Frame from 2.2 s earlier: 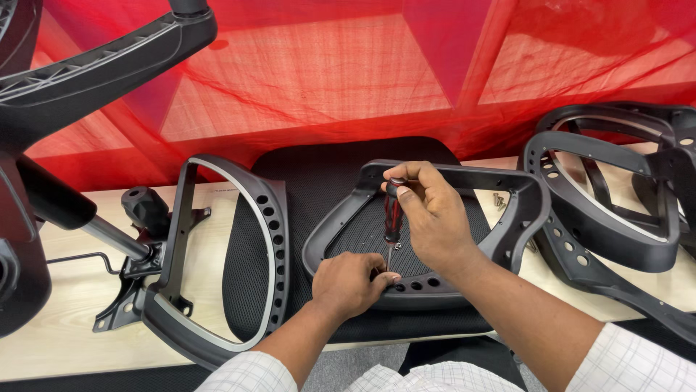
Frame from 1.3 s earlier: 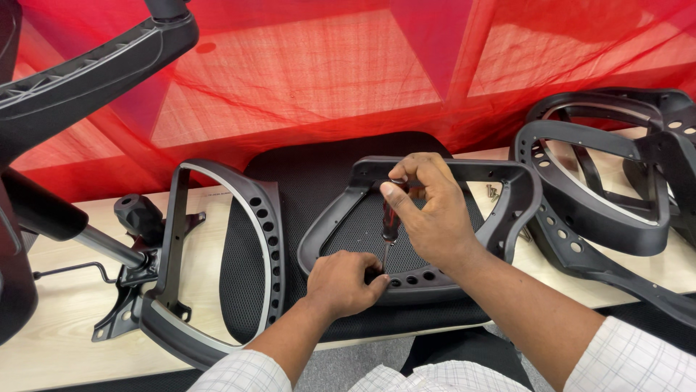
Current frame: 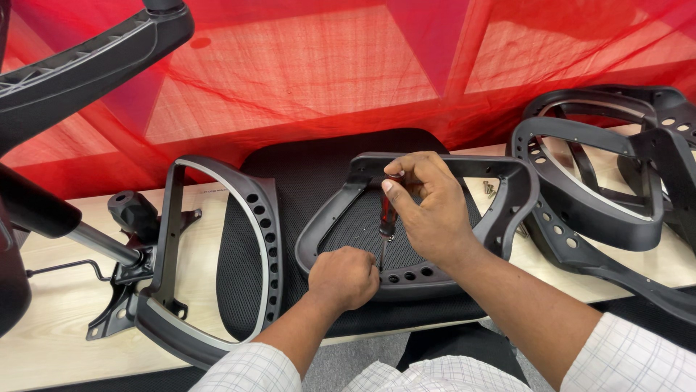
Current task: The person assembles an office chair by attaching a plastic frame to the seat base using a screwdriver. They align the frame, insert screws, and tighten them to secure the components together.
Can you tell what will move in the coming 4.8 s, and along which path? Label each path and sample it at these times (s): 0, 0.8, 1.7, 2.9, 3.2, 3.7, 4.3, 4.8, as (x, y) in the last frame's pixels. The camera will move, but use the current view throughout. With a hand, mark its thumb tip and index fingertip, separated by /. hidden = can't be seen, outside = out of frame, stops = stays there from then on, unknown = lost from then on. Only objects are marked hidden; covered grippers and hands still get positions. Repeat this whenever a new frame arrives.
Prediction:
left hand: (368, 269)/(368, 282) (368, 270)/(367, 285) (367, 270)/(371, 274) (408, 292)/(365, 291) (409, 295)/(364, 295) (412, 294)/(366, 293) (402, 289)/(370, 291) (376, 283)/(377, 281)
right hand: (389, 184)/(387, 176) (396, 185)/(390, 170) (409, 179)/(400, 161) (380, 198)/(388, 167) (383, 193)/(390, 172) (388, 189)/(386, 165) (377, 191)/(384, 174) (390, 190)/(393, 177)

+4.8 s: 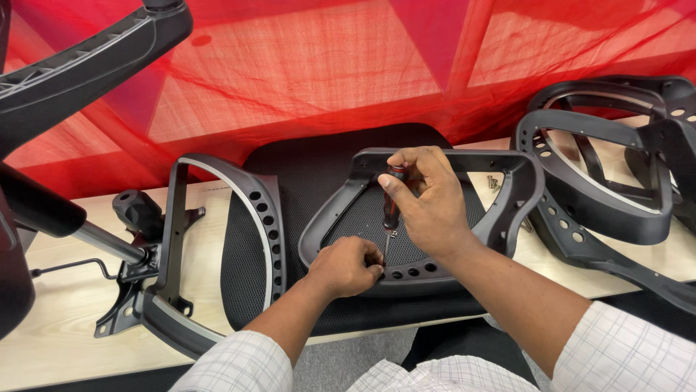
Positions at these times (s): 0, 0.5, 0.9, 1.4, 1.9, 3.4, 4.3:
red and black screwdriver: (391, 211) (392, 208) (394, 209) (397, 207) (398, 205) (411, 202) (440, 232)
black plastic armrest frame: (505, 218) (503, 217) (505, 218) (506, 217) (505, 214) (513, 217) (510, 201)
left hand: (376, 272)/(377, 271) (383, 272)/(379, 271) (386, 274)/(380, 273) (387, 274)/(378, 277) (392, 272)/(378, 276) (377, 270)/(381, 268) (380, 260)/(377, 266)
right hand: (389, 179)/(392, 166) (391, 181)/(390, 165) (390, 179)/(394, 164) (402, 173)/(399, 158) (401, 173)/(396, 156) (426, 171)/(422, 152) (437, 176)/(425, 172)

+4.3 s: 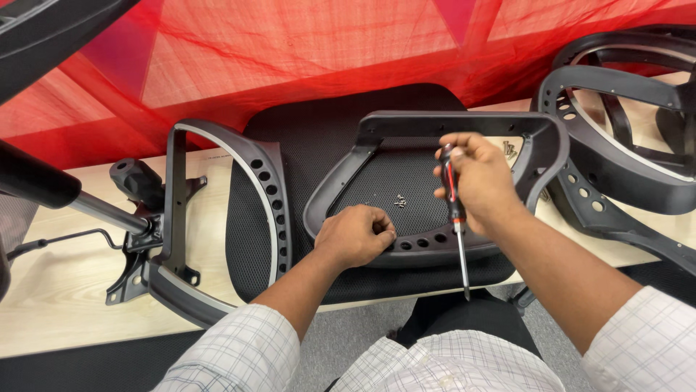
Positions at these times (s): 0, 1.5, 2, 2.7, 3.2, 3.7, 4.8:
red and black screwdriver: (455, 207) (461, 267) (443, 253) (442, 246) (460, 256) (484, 281) (536, 283)
black plastic armrest frame: (533, 172) (521, 193) (522, 194) (517, 199) (516, 192) (519, 197) (520, 170)
left hand: (391, 236)/(388, 242) (388, 221)/(385, 230) (385, 223)/(390, 232) (316, 221)/(290, 191) (330, 227)/(316, 188) (345, 212)/(315, 176) (347, 202)/(345, 221)
right hand: (453, 147)/(440, 142) (389, 226)/(395, 227) (407, 197)/(410, 210) (413, 195)/(417, 202) (434, 207)/(433, 202) (430, 230)/(434, 228) (478, 221)/(479, 229)

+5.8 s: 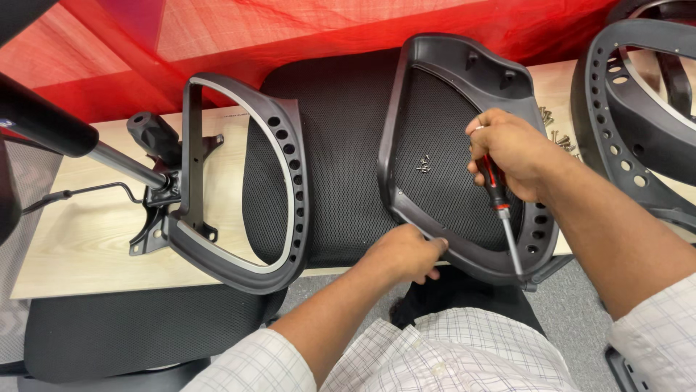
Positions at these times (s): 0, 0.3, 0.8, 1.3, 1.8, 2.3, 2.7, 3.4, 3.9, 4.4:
red and black screwdriver: (496, 191) (460, 146) (442, 129) (429, 134) (406, 139) (404, 141) (401, 148) (413, 143) (402, 141) (401, 138)
black plastic armrest frame: (492, 87) (484, 67) (519, 87) (517, 104) (504, 102) (506, 104) (494, 108) (502, 102) (505, 107) (500, 112)
left hand: (444, 244)/(437, 248) (394, 192)/(366, 173) (403, 200)/(388, 179) (404, 204)/(390, 180) (403, 202)/(395, 193) (414, 212)/(398, 200) (402, 217)/(391, 199) (410, 209)/(394, 192) (409, 213)/(400, 189) (414, 219)/(404, 198)
right hand: (473, 149)/(464, 132) (462, 108)/(468, 82) (448, 92)/(461, 68) (420, 104)/(434, 78) (389, 116)/(392, 82) (402, 115)/(393, 83) (386, 117)/(395, 110) (394, 106)/(402, 102) (392, 105)/(392, 99) (403, 100)/(397, 94)

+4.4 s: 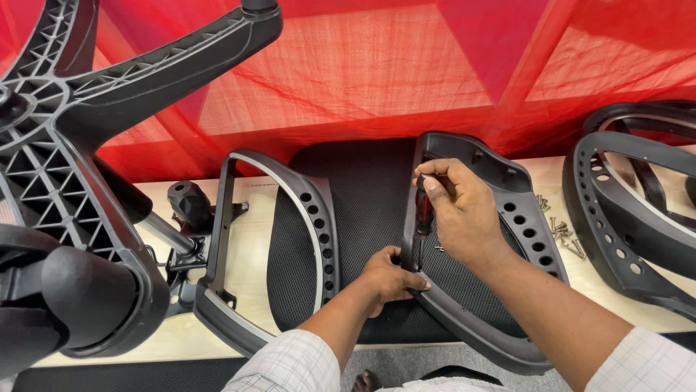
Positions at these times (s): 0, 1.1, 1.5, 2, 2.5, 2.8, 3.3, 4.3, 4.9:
left hand: (427, 286)/(414, 264) (415, 275)/(401, 262) (412, 275)/(400, 259) (410, 279)/(397, 263) stops
right hand: (427, 181)/(420, 174) (417, 185)/(412, 177) (409, 189)/(415, 186) (411, 186)/(417, 178) (409, 182)/(412, 178) (428, 175)/(417, 169) (419, 189)/(412, 177) (416, 187)/(418, 180) (412, 199)/(418, 188)

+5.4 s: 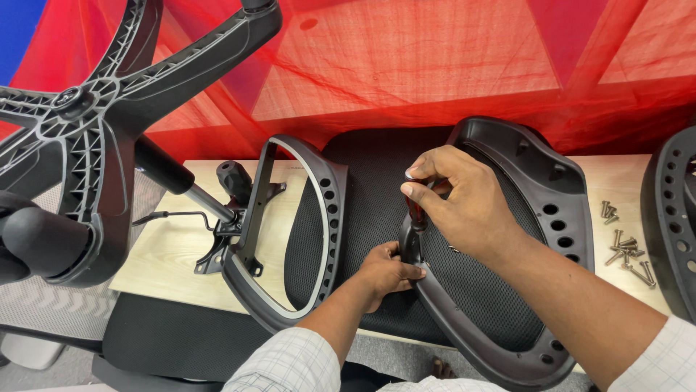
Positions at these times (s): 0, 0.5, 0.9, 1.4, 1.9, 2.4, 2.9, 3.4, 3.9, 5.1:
right hand: (408, 188)/(415, 179) (419, 182)/(419, 175) (426, 178)/(424, 171) (413, 181)/(404, 176) (422, 176)/(410, 169) (415, 184)/(413, 169) (409, 186)/(414, 173) (412, 183)/(417, 170) (412, 185)/(415, 174) (425, 182)/(423, 168)

